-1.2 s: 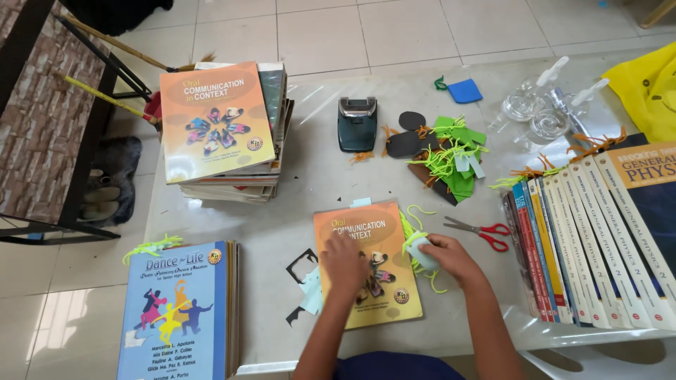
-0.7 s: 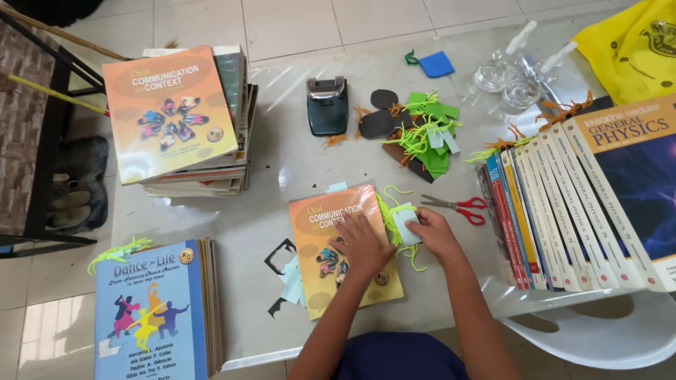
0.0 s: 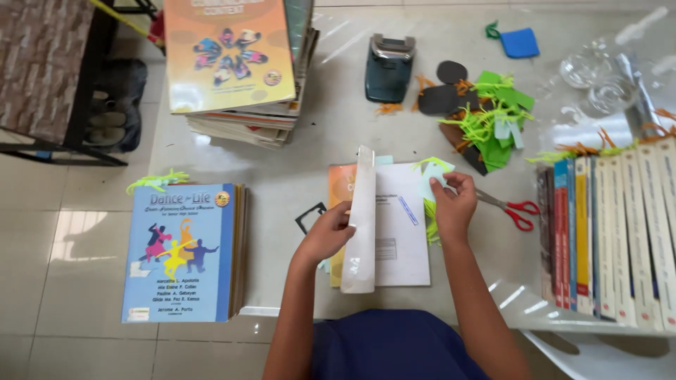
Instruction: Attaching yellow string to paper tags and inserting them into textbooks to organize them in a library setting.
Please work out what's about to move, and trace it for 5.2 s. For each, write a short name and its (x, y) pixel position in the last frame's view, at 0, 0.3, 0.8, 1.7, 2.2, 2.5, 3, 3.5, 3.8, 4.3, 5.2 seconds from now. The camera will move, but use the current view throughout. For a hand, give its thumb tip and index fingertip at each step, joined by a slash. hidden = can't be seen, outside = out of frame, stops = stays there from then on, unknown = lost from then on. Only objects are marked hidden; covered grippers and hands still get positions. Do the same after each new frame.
orange Oral Communication in Context textbook: (377, 225) (347, 232) (330, 231) (375, 239) (375, 231) (377, 232) (377, 219) (330, 219) (244, 230) (182, 247) (192, 245)
light blue paper tag with yellow string: (434, 179) (378, 175) (333, 181) (340, 166) (340, 166) (340, 166) (355, 145) (276, 138) (188, 160) (147, 181) (155, 179)
left hand: (352, 231)/(360, 205) (287, 243)/(286, 222) (254, 244)/(250, 226) (337, 221)/(322, 202) (335, 216)/(325, 199) (349, 215)/(339, 200) (352, 216)/(339, 180) (283, 219)/(276, 195) (198, 233)/(185, 214) (146, 244)/(120, 227) (146, 240)/(129, 229)
right hand: (431, 181)/(445, 176) (384, 180)/(388, 165) (342, 190)/(344, 167) (409, 163)/(405, 164) (375, 214)/(378, 194) (365, 230)/(372, 198) (385, 202)/(398, 179) (386, 187)/(370, 185) (292, 200)/(286, 195) (217, 228)/(229, 226) (231, 227)/(246, 234)

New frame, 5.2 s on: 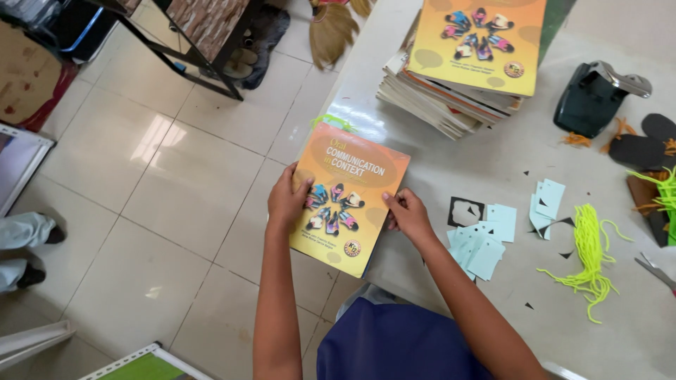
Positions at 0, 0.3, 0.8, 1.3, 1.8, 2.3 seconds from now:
strand of yellow string: hidden hidden hidden (585, 271) (606, 270) (661, 270)
left hand: (310, 179)/(296, 163) (308, 183)/(294, 166) (453, 209)/(460, 182) (564, 260)/(578, 234) (601, 264)/(615, 245) (663, 277)/(668, 251)
right hand: (386, 194)/(395, 205) (399, 202)/(397, 214) (497, 216)/(491, 216) (590, 263)/(593, 260) (608, 267)/(614, 267) (675, 260)/(669, 255)

